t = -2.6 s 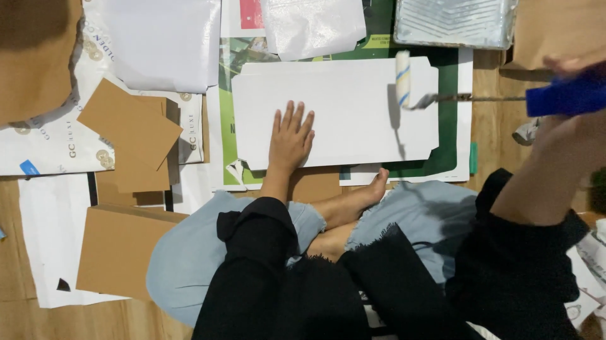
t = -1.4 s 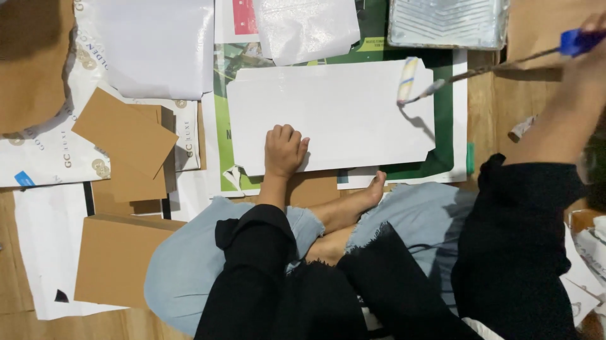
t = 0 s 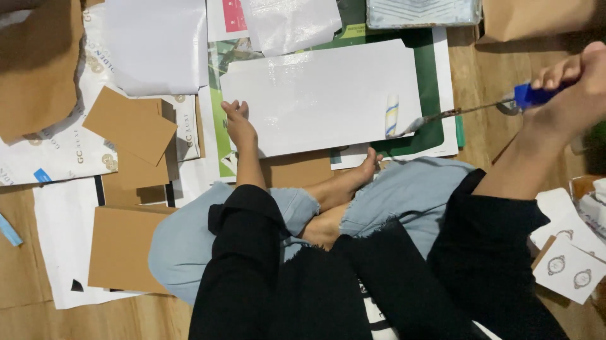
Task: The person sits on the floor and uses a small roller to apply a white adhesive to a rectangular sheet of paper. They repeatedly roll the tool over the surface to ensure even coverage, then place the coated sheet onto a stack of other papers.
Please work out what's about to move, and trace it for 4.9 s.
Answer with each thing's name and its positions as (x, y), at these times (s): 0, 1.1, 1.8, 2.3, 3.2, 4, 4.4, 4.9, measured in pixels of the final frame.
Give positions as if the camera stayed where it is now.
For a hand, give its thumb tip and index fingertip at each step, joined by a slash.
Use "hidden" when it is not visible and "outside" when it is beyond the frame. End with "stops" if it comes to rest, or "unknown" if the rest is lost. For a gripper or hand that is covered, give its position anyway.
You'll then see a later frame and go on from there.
small roller with blue handle: (488, 106) (563, 109) (513, 61) (437, 53) (319, 15) (315, 58) (281, 105) (309, 122)
left hand: (221, 105)/(239, 101) (241, 104)/(239, 101) (256, 96)/(246, 100) (206, 75)/(231, 69) (161, 104)/(194, 79) (131, 132)/(158, 100) (131, 136)/(151, 103) (139, 135)/(158, 102)
right hand: (588, 49)/(575, 77) outside outside/(605, 11) outside/(504, 18) outside (338, 9)/(361, 9) (295, 66)/(315, 65) (323, 84)/(344, 83)

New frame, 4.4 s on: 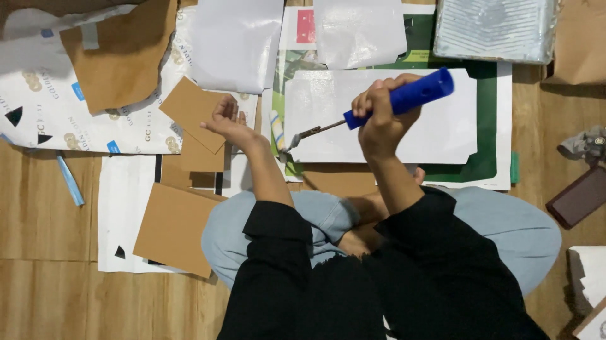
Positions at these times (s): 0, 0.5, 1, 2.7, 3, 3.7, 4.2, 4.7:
small roller with blue handle: (355, 118) (381, 137) (429, 151) (579, 155) (568, 139) (546, 139) (604, 123) (581, 70)
white paper sheet with notched corners: (381, 116) (381, 116) (381, 116) (402, 119) (397, 118) (388, 114) (374, 118) (378, 115)
left hand: (205, 127)/(226, 100) (209, 126)/(230, 100) (214, 126)/(238, 102) (337, 115)/(334, 110) (310, 119)/(313, 112) (293, 121)/(299, 114) (277, 130)/(282, 121) (276, 127)/(282, 121)
right hand: (375, 85)/(397, 86) (401, 105)/(424, 107) (457, 119)/(479, 123) outside outside (604, 115)/(603, 126) outside outside

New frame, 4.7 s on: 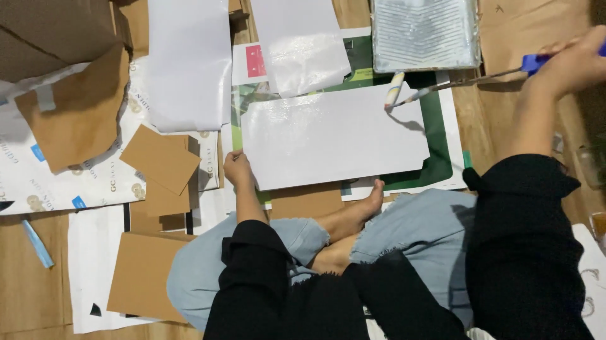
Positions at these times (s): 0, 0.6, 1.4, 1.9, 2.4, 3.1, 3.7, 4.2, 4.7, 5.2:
small roller with blue handle: (502, 74) (489, 109) (330, 105) (453, 107) (476, 126) (357, 146) (351, 146) (366, 141) (367, 143) (495, 133)
white paper sheet with notched corners: (334, 136) (327, 139) (334, 146) stops
left hand: (240, 160)/(244, 154) (238, 159)/(243, 151) (243, 156)/(251, 155) (243, 157)/(254, 156) (248, 154)/(248, 153) (247, 149)/(252, 155) (248, 146)/(251, 154) (247, 146)/(249, 155) stops
right hand: (588, 34)/(577, 49) (571, 86)/(564, 92) (355, 74)/(367, 79) (513, 74)/(507, 84) (538, 102)/(535, 103) (379, 121)/(392, 116) (370, 106)/(377, 119) (400, 104)/(404, 116) (404, 105)/(409, 117) (581, 92)/(575, 98)

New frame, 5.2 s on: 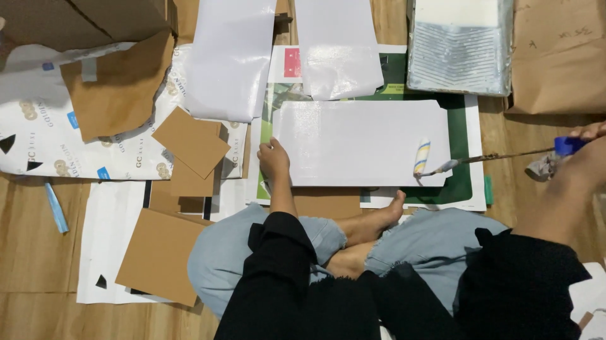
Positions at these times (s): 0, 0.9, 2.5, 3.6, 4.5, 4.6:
small roller with blue handle: (516, 155) (502, 159) hidden (493, 129) stops
left hand: (270, 139)/(272, 146) (271, 136)/(274, 147) (274, 133)/(268, 143) (278, 141)/(275, 137) (288, 135)/(282, 131) (281, 133)/(278, 132)
right hand: (605, 123)/(600, 128) (582, 128)/(583, 137) unknown

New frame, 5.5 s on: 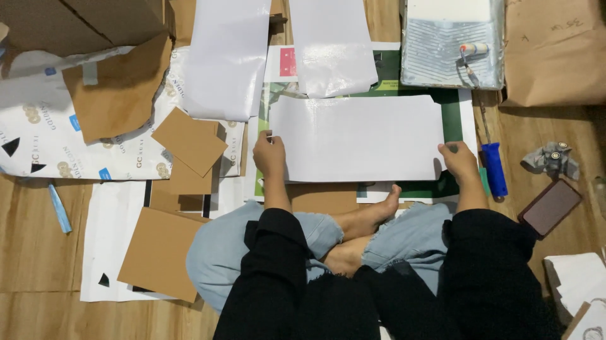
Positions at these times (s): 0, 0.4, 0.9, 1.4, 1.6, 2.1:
left hand: (273, 141)/(272, 134) (282, 150)/(274, 133) (289, 139)/(278, 124) (277, 140)/(268, 126) stops
right hand: (439, 145)/(450, 145) (405, 151)/(405, 149) (354, 171)/(328, 182) (442, 164)/(420, 174) (488, 144)/(469, 153) (456, 129)/(459, 131)

